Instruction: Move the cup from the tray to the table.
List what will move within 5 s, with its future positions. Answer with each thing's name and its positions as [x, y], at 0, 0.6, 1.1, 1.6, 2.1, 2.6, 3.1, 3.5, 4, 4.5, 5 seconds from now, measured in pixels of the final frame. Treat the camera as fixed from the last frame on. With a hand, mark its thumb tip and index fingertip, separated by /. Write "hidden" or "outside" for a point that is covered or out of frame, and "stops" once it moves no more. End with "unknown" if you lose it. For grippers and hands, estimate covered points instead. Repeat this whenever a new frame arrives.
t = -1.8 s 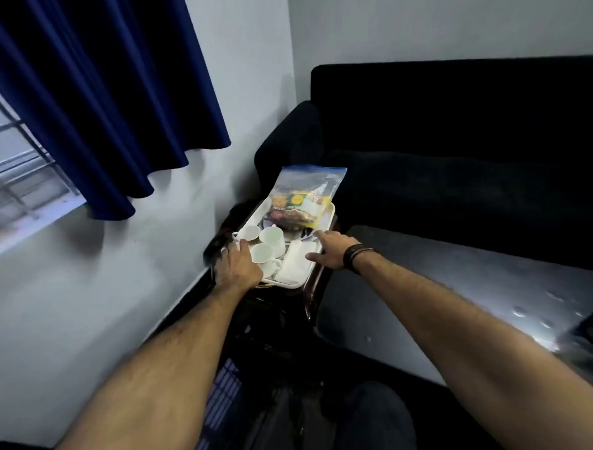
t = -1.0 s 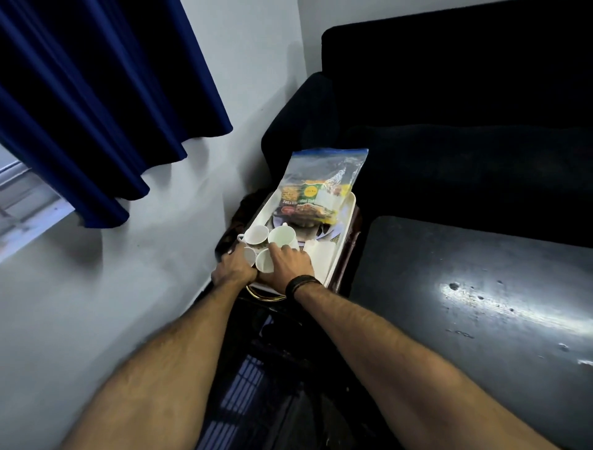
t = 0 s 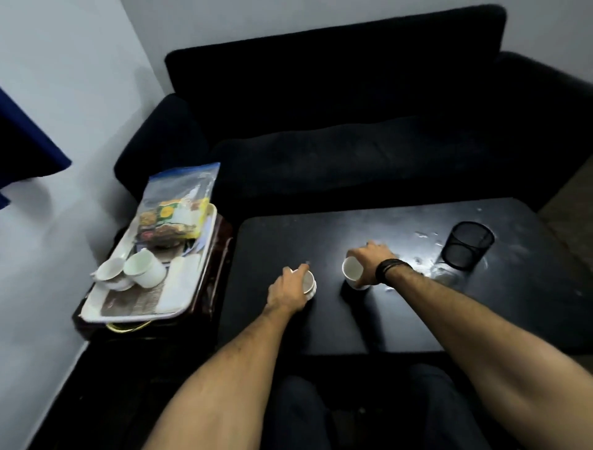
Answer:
small patterned white cup: [307, 284] [321, 274] stops
small patterned white cup: [113, 274] [113, 274] [113, 274] [113, 274] [113, 274] [113, 269] [124, 266] [127, 269] [204, 214] [311, 228] [324, 241]
large white mug: [145, 268] [145, 268] [145, 268] [145, 268] [145, 268] [145, 268] [140, 268] [143, 267] [240, 203] [350, 216] [346, 235]
left hand: [316, 290]/[306, 271] [333, 283]/[311, 263] [334, 282]/[319, 257] [331, 293]/[312, 259] [235, 275]/[217, 255] [120, 279]/[94, 274] [133, 278]/[113, 261] [132, 277]/[114, 261] [209, 220]/[196, 203] [318, 231]/[312, 218] [328, 246]/[328, 227]
right hand: [351, 285]/[350, 259] [343, 283]/[362, 259] [348, 278]/[361, 259] [343, 275]/[363, 254] [265, 248]/[280, 228] [150, 279]/[159, 249] [133, 282]/[140, 254] [135, 282]/[143, 254] [234, 217]/[240, 190] [344, 225]/[349, 203] [344, 243]/[341, 223]

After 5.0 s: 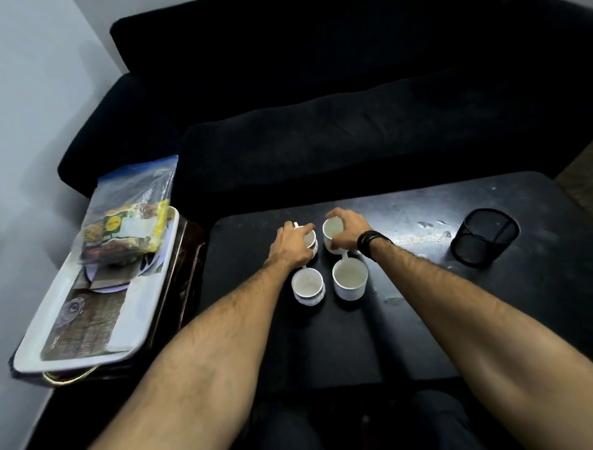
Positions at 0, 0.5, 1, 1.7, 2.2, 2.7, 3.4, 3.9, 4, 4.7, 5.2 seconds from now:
folded white tissues: [134, 314] [134, 314] [134, 314] [136, 303] [130, 282] [181, 260] [465, 195] [536, 207] [525, 212] [489, 217] [504, 221]
left hand: [312, 250]/[312, 226] [321, 252]/[303, 211] [245, 251]/[213, 216] [120, 328]/[109, 330] [128, 301]/[129, 301] [156, 260]/[159, 260] [370, 268]/[366, 259] [421, 272]/[408, 252] [420, 271]/[407, 254] [426, 311]/[409, 267] [379, 278]/[364, 248]
right hand: [332, 244]/[327, 219] [328, 242]/[331, 204] [261, 238]/[271, 193] [129, 328]/[146, 301] [115, 293]/[144, 309] [191, 259]/[194, 255] [496, 192]/[497, 179] [588, 201]/[569, 194] [571, 200]/[555, 199] [498, 214]/[511, 174] [379, 221]/[372, 180]

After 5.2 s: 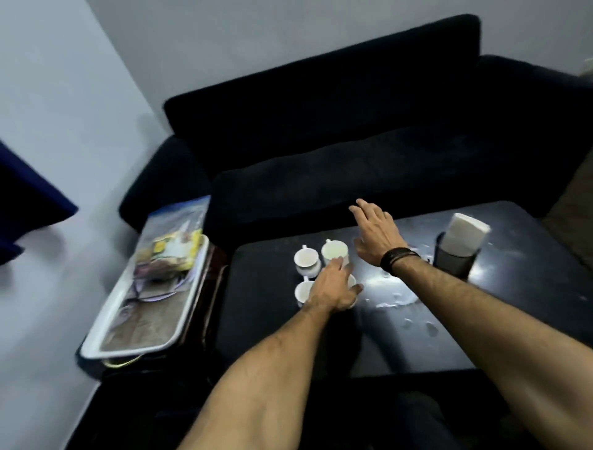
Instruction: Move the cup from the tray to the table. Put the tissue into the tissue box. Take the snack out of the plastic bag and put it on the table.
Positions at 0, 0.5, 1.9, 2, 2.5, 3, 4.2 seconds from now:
clear zip bag with blue seal: [171, 239] [171, 239] [172, 237] [174, 238] [169, 237] [237, 201] [239, 286]
yellow and green snack packets: [170, 253] [170, 253] [168, 251] [169, 252] [161, 255] [227, 224] [240, 321]
left hand: [361, 285]/[351, 262] [277, 295]/[267, 272] [180, 293]/[159, 286] [180, 294]/[160, 287] [181, 296]/[163, 289] [180, 270]/[167, 279] [232, 270]/[242, 275]
right hand: [359, 239]/[353, 208] [303, 289]/[306, 270] [171, 259]/[191, 245] [171, 254]/[196, 241] [158, 241]/[165, 243] [221, 214]/[233, 207] [238, 256]/[237, 262]

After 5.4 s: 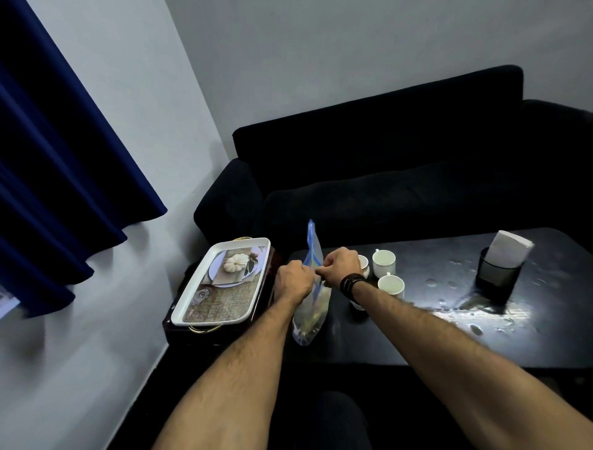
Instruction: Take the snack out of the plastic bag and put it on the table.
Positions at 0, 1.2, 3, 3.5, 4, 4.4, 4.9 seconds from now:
clear zip bag with blue seal: [312, 288] [313, 290] hidden hidden [318, 280] [316, 281] [303, 268]
yellow and green snack packets: [310, 315] [316, 315] hidden hidden [319, 300] [311, 298] [316, 250]
orange and purple snack packet: hidden hidden hidden hidden [288, 282] [285, 280] [271, 275]
left hand: [303, 266]/[300, 274] [276, 264]/[267, 265] [284, 319]/[284, 331] unknown
right hand: [317, 272]/[323, 276] [342, 253]/[346, 252] unknown

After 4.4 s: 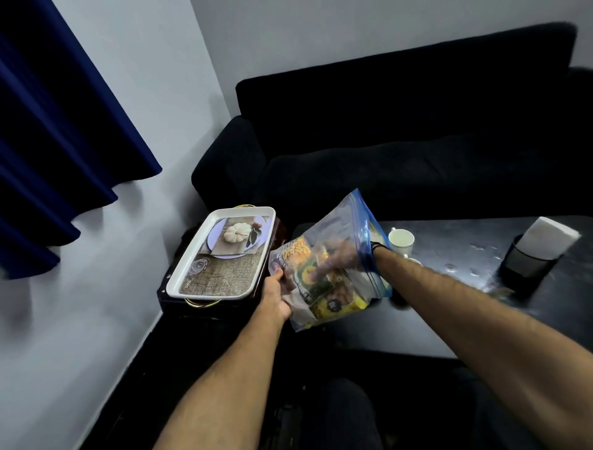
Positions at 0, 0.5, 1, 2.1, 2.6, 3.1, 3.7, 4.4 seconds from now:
clear zip bag with blue seal: [329, 262] [314, 246] [270, 235] [279, 251] [287, 252] [302, 246] [259, 237] [284, 236]
yellow and green snack packets: [326, 283] [336, 228] [376, 202] [325, 280] [331, 280] stops
orange and purple snack packet: [293, 257] [279, 251] [233, 245] [239, 258] [247, 250] [280, 240] [370, 223] [350, 250]
left hand: [285, 271]/[296, 270] [272, 265]/[276, 262] [222, 263]/[235, 256] [230, 275]/[241, 270] [238, 267]/[243, 261] [251, 256]/[264, 256] [211, 267]/[229, 268] [236, 260]/[252, 261]
right hand: [311, 282]/[316, 267] [336, 212]/[336, 208] [384, 186]/[395, 189] [335, 267]/[344, 255] [325, 230]/[322, 236] [301, 235]/[302, 227] [382, 221]/[384, 218] [366, 243]/[373, 235]

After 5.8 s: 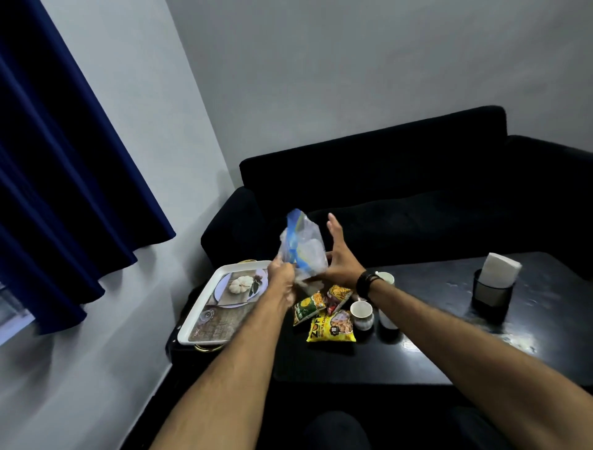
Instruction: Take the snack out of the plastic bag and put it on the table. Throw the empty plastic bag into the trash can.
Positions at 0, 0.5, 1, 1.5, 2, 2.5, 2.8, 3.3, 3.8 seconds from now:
clear zip bag with blue seal: [302, 246] [332, 241] [394, 254] [549, 301] outside outside outside outside outside
left hand: [295, 272]/[290, 246] [332, 259]/[318, 235] [385, 264]/[379, 247] [498, 309]/[486, 292] outside outside outside outside [531, 363]/[516, 344]
right hand: [305, 275]/[329, 216] [332, 256]/[333, 247] [401, 267]/[398, 261] [566, 301]/[571, 291] outside outside outside outside outside

